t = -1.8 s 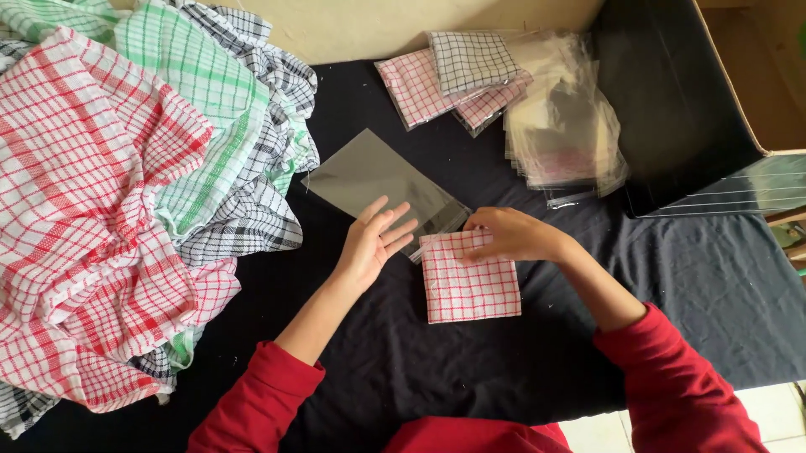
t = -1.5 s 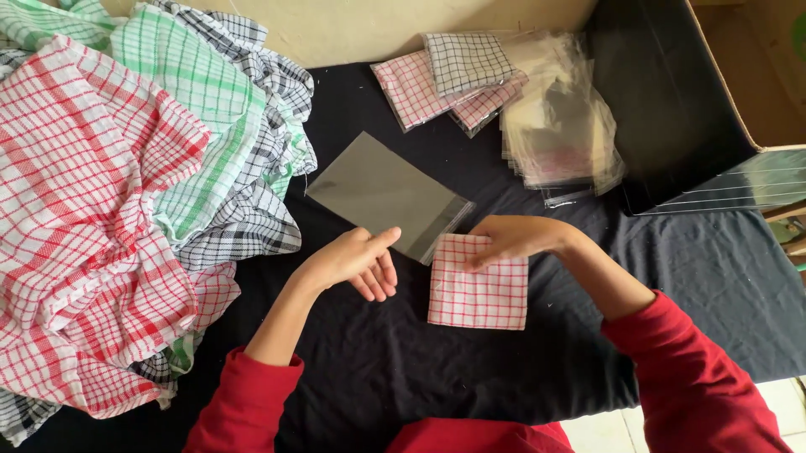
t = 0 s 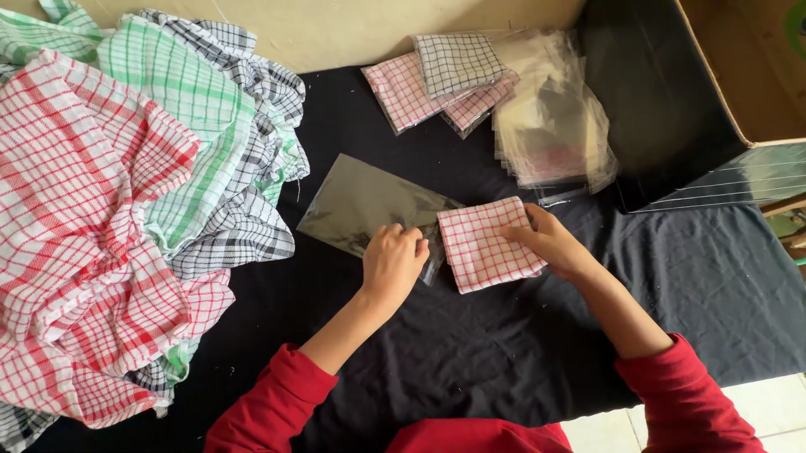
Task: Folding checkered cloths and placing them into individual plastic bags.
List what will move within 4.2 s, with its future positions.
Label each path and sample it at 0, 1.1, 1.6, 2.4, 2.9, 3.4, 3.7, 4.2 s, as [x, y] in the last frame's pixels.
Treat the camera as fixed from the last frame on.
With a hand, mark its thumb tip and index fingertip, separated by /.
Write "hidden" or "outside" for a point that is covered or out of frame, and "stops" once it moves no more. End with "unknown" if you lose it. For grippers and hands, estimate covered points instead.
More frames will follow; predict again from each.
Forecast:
folded red checkered cloth: [489, 244] [478, 225] [471, 221] [472, 207] [465, 212] [469, 205] [458, 214] [451, 211]
clear plastic bag: [375, 214] [385, 205] [392, 192] [393, 189] [393, 192] [405, 183] [393, 184] [407, 181]
left hand: [423, 246]/[413, 246] [438, 253]/[440, 235] [431, 254]/[432, 239] [429, 239]/[423, 238] [435, 234]/[430, 235] [436, 217]/[433, 226] [437, 219]/[427, 214] [441, 216]/[434, 212]
right hand: [501, 229]/[503, 214] [478, 232]/[493, 209] [460, 242]/[481, 220] [470, 228]/[495, 197] [466, 220]/[472, 218] [473, 219]/[476, 215] [459, 225]/[463, 224] [460, 226]/[463, 226]

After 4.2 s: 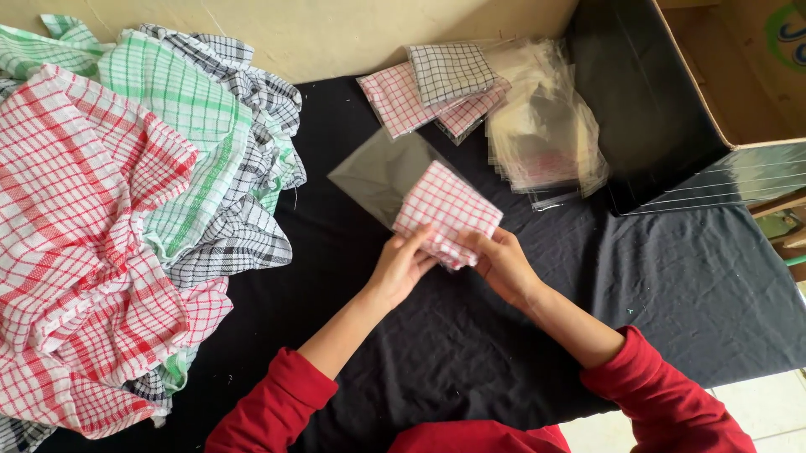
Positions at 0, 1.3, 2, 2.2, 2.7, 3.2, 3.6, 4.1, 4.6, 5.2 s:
folded red checkered cloth: [447, 215] [444, 210] [432, 236] [400, 186] [451, 189] [445, 219] [430, 220] [401, 189] [416, 206] [434, 236]
clear plastic bag: [403, 186] [452, 213] [445, 233] [409, 174] [473, 157] [446, 184] [441, 186] [388, 146] [426, 169] [435, 202]
left hand: [437, 221]/[431, 217] [465, 251]/[452, 228] [401, 209]/[404, 204] [369, 187]/[368, 170] [426, 225]/[426, 201] [431, 191]/[418, 166] [413, 189]/[404, 154] [359, 156]/[363, 151] [395, 171]/[408, 162] [406, 201]/[405, 192]
right hand: [456, 230]/[459, 231] [466, 229]/[468, 216] [471, 230]/[465, 218] [550, 183]/[540, 174] [523, 167]/[510, 163] [471, 171]/[466, 164] [474, 159]/[469, 153] [464, 207]/[458, 196] [459, 187]/[451, 171] [469, 183]/[469, 173]

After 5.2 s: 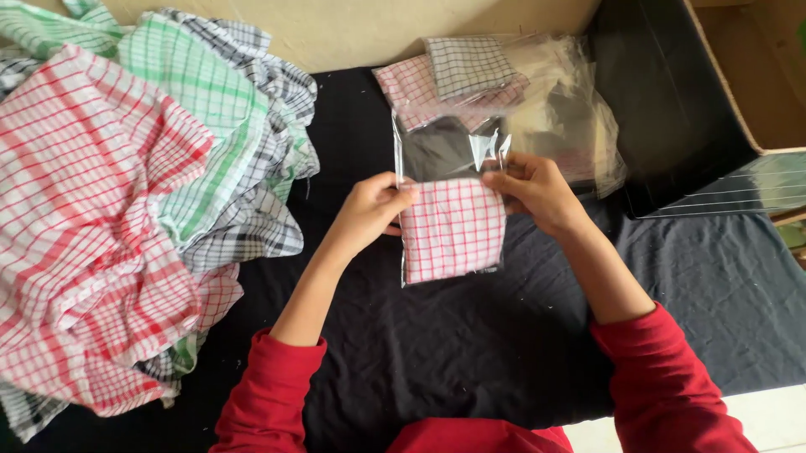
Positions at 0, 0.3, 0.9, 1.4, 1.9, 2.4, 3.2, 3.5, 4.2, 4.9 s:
folded red checkered cloth: [452, 229] [456, 252] [456, 252] [456, 252] [456, 252] [452, 230] [405, 89] [388, 82] stops
clear plastic bag: [452, 195] [448, 228] [448, 228] [448, 228] [448, 228] [459, 197] [430, 80] [408, 77] stops
left hand: [420, 194]/[419, 185] [412, 203]/[408, 179] [456, 262]/[444, 215] [465, 279]/[458, 220] [469, 286]/[463, 220] [438, 227]/[386, 178] [477, 328]/[488, 289] [470, 300]/[462, 250] [259, 153]/[265, 143] [175, 174]/[143, 168]
right hand: [483, 178]/[484, 169] [493, 195]/[487, 174] [458, 261]/[453, 220] [469, 248]/[468, 211] [481, 230]/[502, 216] [489, 234]/[497, 198] [453, 121]/[457, 108] [450, 195]/[448, 166] [436, 294]/[428, 244] [439, 291]/[429, 244]

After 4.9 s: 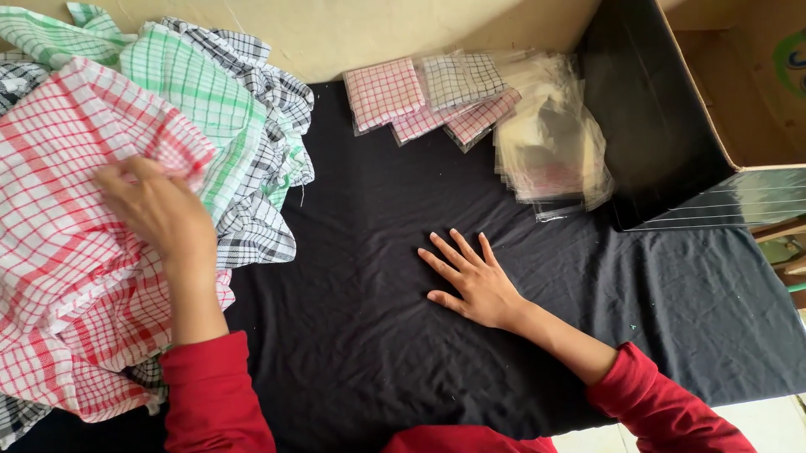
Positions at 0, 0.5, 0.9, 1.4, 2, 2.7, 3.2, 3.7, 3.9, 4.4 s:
red and white checkered cloth: [93, 224] [80, 234] [65, 240] [68, 235] [335, 266] [414, 227] [422, 226] [416, 170] [415, 92] [437, 216]
left hand: [173, 178]/[142, 172] [157, 187]/[122, 198] [155, 164]/[140, 193] [204, 153]/[196, 165] [428, 251]/[439, 226] [387, 222]/[385, 230] [386, 236]/[384, 218] [325, 112]/[327, 117] [224, 66]/[226, 66] [375, 268]/[388, 270]
right hand: [430, 296]/[421, 250] [432, 298]/[421, 253] [432, 296]/[422, 253] [435, 295]/[427, 248] [503, 208]/[494, 207] [546, 272]/[513, 249] [552, 222]/[542, 210] [574, 135]/[564, 115] [671, 35]/[657, 26] [584, 277]/[545, 263]

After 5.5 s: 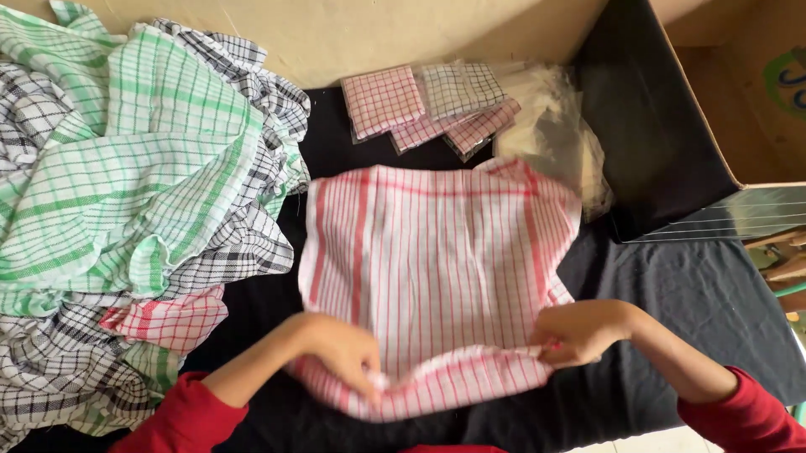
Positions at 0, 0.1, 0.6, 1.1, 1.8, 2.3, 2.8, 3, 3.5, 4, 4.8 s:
red and white checkered cloth: [435, 283] [428, 303] [426, 301] [429, 298] [431, 276] [431, 276] [430, 273] [435, 277] [441, 271] [449, 248] [448, 245]
left hand: [377, 405]/[346, 377] [400, 417]/[381, 417] [377, 167]/[385, 154] [421, 210]/[410, 218] [406, 193]/[403, 172] [391, 217]/[373, 185] [459, 355]/[453, 356] [469, 378]/[457, 353] [344, 369]/[352, 359] [335, 209]/[331, 197] [414, 252]/[421, 224]
right hand: [554, 358]/[573, 351] [537, 376]/[512, 381] [512, 189]/[513, 170] [528, 155]/[521, 157] [476, 193]/[477, 164] [506, 234]/[508, 208] [547, 355]/[542, 335] [582, 328]/[572, 342] [599, 334]/[575, 341] [585, 218]/[578, 208] [497, 249]/[499, 221]

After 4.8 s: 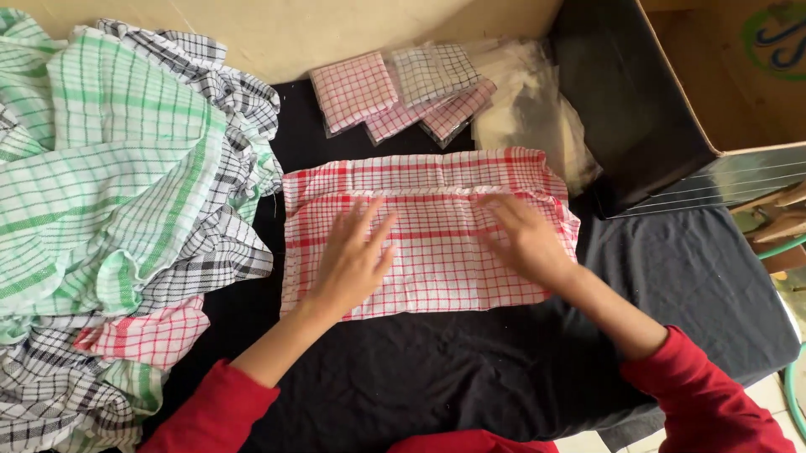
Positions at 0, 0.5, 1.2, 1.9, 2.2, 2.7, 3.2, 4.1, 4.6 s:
red and white checkered cloth: [428, 234] [428, 234] [428, 234] [427, 244] [433, 272] [429, 264] [430, 260] [420, 250] [419, 249]
left hand: [391, 245]/[396, 215] [404, 236]/[399, 195] [426, 273]/[423, 226] [425, 332]/[417, 326] [451, 351]/[432, 343] [348, 240]/[348, 213] [301, 211]/[295, 205] [415, 266]/[408, 215] [416, 268]/[407, 214]
right hand: [476, 234]/[476, 206] [468, 224]/[463, 190] [457, 303]/[439, 293] [462, 317]/[459, 312] [467, 345]/[471, 338] [526, 216]/[521, 199] [544, 162]/[549, 160] [562, 272]/[563, 264] [617, 297]/[612, 292]

